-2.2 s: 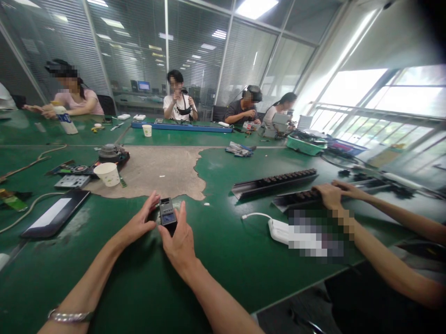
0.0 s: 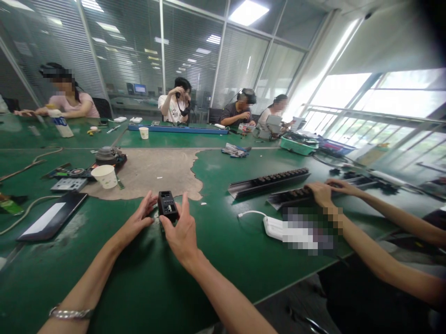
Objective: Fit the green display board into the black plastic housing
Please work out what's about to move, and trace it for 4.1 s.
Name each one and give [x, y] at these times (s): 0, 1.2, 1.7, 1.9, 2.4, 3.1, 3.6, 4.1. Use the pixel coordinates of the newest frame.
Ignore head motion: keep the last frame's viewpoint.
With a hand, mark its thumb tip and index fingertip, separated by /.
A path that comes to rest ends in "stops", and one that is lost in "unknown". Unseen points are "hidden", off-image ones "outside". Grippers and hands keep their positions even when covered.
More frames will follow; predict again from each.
black plastic housing: [167, 205] [169, 201] [193, 207] [193, 208] [192, 205] [164, 210] [165, 214] [191, 203]
green display board: [162, 224] [162, 224] [162, 224] [162, 224] [162, 224] [155, 213] [165, 214] [165, 214]
left hand: [154, 218]/[153, 192] [154, 219]/[152, 192] [156, 218]/[154, 192] [157, 218]/[154, 191] [155, 219]/[154, 192] [152, 216]/[150, 193] [152, 217]/[151, 193] [162, 231]/[155, 194]
right hand: [165, 218]/[187, 191] [165, 217]/[192, 190] [190, 218]/[210, 197] [189, 222]/[209, 199] [189, 218]/[209, 196] [159, 222]/[178, 194] [161, 229]/[179, 202] [190, 215]/[208, 192]

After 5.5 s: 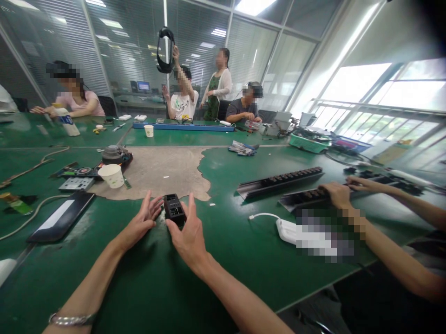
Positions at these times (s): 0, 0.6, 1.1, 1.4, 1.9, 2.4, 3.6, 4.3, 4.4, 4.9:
black plastic housing: [174, 210] [173, 215] [183, 203] [201, 208] [202, 209] [193, 205] [175, 217] [198, 208] stops
left hand: [157, 222]/[151, 191] [162, 222]/[156, 191] [156, 197]/[162, 195] [158, 199]/[163, 196] [158, 200]/[162, 196] [154, 198]/[160, 197] stops
right hand: [171, 222]/[191, 193] [170, 232]/[190, 203] [181, 223]/[203, 195] [199, 219]/[218, 197] [199, 223]/[219, 200] [192, 221]/[213, 196] [171, 234]/[191, 204] [196, 219]/[214, 195] [197, 221]/[215, 197] [197, 222]/[215, 198]

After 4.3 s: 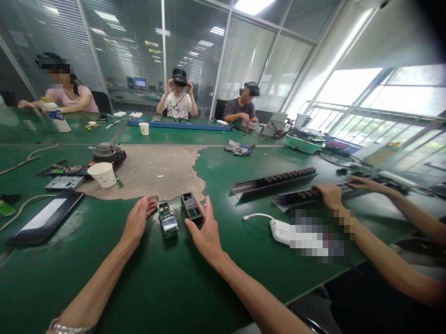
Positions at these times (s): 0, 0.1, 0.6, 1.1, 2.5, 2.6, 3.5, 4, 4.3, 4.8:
black plastic housing: [191, 208] [192, 210] [191, 210] [168, 211] [183, 203] [191, 205] [193, 208] [174, 211] [173, 218] [174, 215]
right hand: [189, 219]/[207, 194] [190, 221]/[209, 197] [190, 222]/[209, 198] [164, 225]/[186, 194] [181, 220]/[204, 192] [189, 218]/[209, 193] [192, 219]/[213, 196] [171, 222]/[191, 193] [170, 233]/[190, 203] [172, 233]/[190, 204]

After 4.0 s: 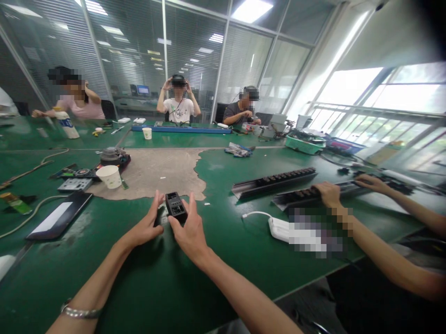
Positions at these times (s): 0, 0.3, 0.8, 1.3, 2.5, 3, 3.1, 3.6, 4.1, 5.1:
black plastic housing: [176, 208] [175, 215] [176, 213] [197, 199] [185, 203] [178, 209] [178, 210] [177, 214] [183, 203] [193, 205]
right hand: [173, 218]/[191, 191] [173, 229]/[190, 200] [174, 229]/[191, 202] [192, 212]/[215, 191] [185, 214]/[206, 191] [177, 219]/[197, 195] [176, 222]/[196, 196] [173, 228]/[193, 201] [182, 218]/[204, 194] [191, 215]/[211, 195]

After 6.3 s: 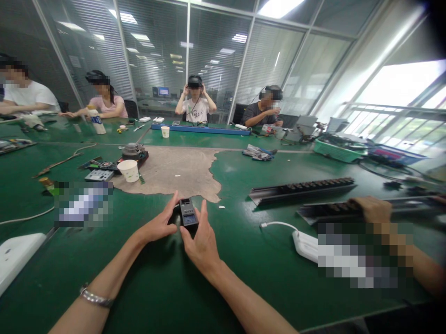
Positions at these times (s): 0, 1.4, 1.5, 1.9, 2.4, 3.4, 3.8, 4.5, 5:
black plastic housing: [187, 214] [209, 210] [210, 210] [204, 204] [191, 207] [186, 214] [196, 201] [207, 210] [208, 208]
left hand: [180, 226]/[179, 193] [188, 233]/[178, 192] [187, 232]/[177, 192] [178, 219]/[172, 190] [176, 222]/[173, 190] [173, 224]/[177, 192] [172, 222]/[174, 191] [175, 223]/[176, 191] [177, 223]/[177, 192]
right hand: [185, 228]/[205, 201] [207, 222]/[228, 201] [207, 221]/[228, 201] [204, 215]/[227, 195] [188, 218]/[209, 192] [182, 228]/[202, 202] [194, 217]/[218, 191] [205, 222]/[223, 199] [209, 219]/[227, 198]

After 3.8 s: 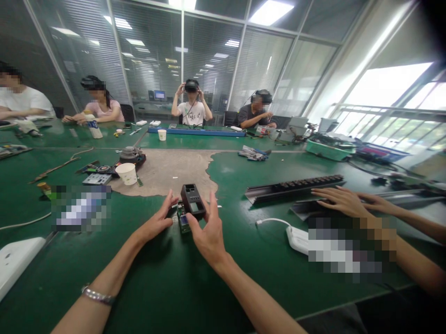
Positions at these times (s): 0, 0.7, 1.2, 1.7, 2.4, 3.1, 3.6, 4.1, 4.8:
black plastic housing: [193, 200] [204, 209] [205, 207] [189, 206] [186, 209] [185, 215] [193, 203] [206, 208] [194, 203]
right hand: [192, 215]/[214, 190] [203, 220]/[219, 198] [206, 217]/[223, 197] [188, 217]/[207, 192] [185, 224]/[203, 198] [182, 231]/[204, 203] [192, 218]/[215, 196] [204, 218]/[224, 199] [194, 217]/[216, 194]

